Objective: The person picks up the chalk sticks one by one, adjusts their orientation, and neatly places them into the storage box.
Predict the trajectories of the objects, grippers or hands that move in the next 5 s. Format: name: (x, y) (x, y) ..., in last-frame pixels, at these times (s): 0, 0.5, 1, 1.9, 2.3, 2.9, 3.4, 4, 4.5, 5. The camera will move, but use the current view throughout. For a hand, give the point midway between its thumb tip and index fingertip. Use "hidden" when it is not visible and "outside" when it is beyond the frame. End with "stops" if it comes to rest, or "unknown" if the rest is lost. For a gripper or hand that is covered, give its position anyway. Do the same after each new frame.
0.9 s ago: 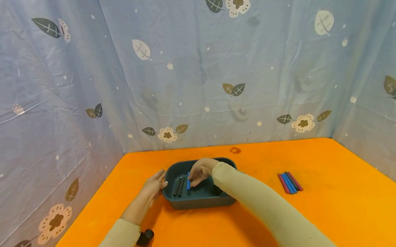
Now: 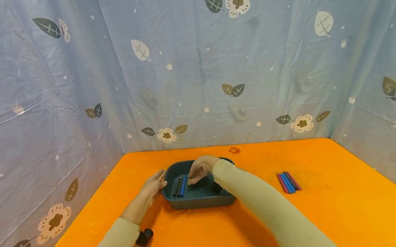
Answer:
right hand: (190, 178) (195, 164) (210, 159) (238, 158) (248, 157) (260, 158) (270, 158) (279, 161) (291, 167) (297, 173)

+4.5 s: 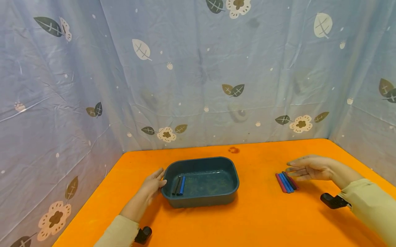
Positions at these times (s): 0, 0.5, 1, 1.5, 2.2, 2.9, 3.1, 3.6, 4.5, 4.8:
pink chalk stick: (293, 183) (293, 183) (293, 183) (295, 182) (296, 178) (293, 168) (288, 164) (272, 158) (251, 154) (244, 154)
right hand: (289, 166) (296, 173) (294, 176) (295, 177) (296, 176) (290, 165) (286, 162) (271, 156) (250, 151) (243, 151)

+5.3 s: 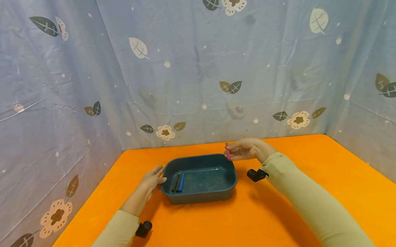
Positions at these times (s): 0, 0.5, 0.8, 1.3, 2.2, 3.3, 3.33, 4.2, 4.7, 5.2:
pink chalk stick: (228, 152) (211, 153) (202, 154) (191, 165) (188, 179) (184, 182) stops
right hand: (227, 149) (211, 151) (202, 152) (190, 164) (188, 178) (193, 166) (193, 165) (222, 151) (236, 152) (250, 153)

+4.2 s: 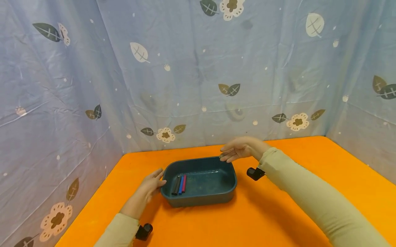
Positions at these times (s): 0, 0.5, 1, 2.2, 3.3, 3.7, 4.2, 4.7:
right hand: (222, 151) (236, 152) (249, 153) (279, 161) unknown

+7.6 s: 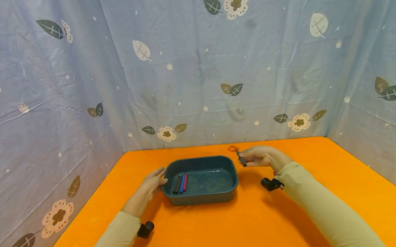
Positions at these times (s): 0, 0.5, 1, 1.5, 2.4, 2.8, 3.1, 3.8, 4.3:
black chalk stick: (241, 158) (231, 160) (222, 160) (215, 157) (198, 169) (195, 175) (193, 179) (188, 183) (188, 183)
right hand: (239, 156) (230, 157) (221, 157) (213, 154) (198, 167) (194, 173) (193, 177) (193, 177) (200, 160)

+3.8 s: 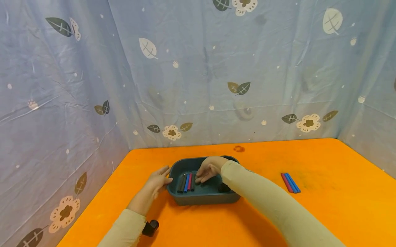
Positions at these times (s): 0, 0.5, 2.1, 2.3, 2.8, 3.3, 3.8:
right hand: (198, 177) (205, 160) unknown

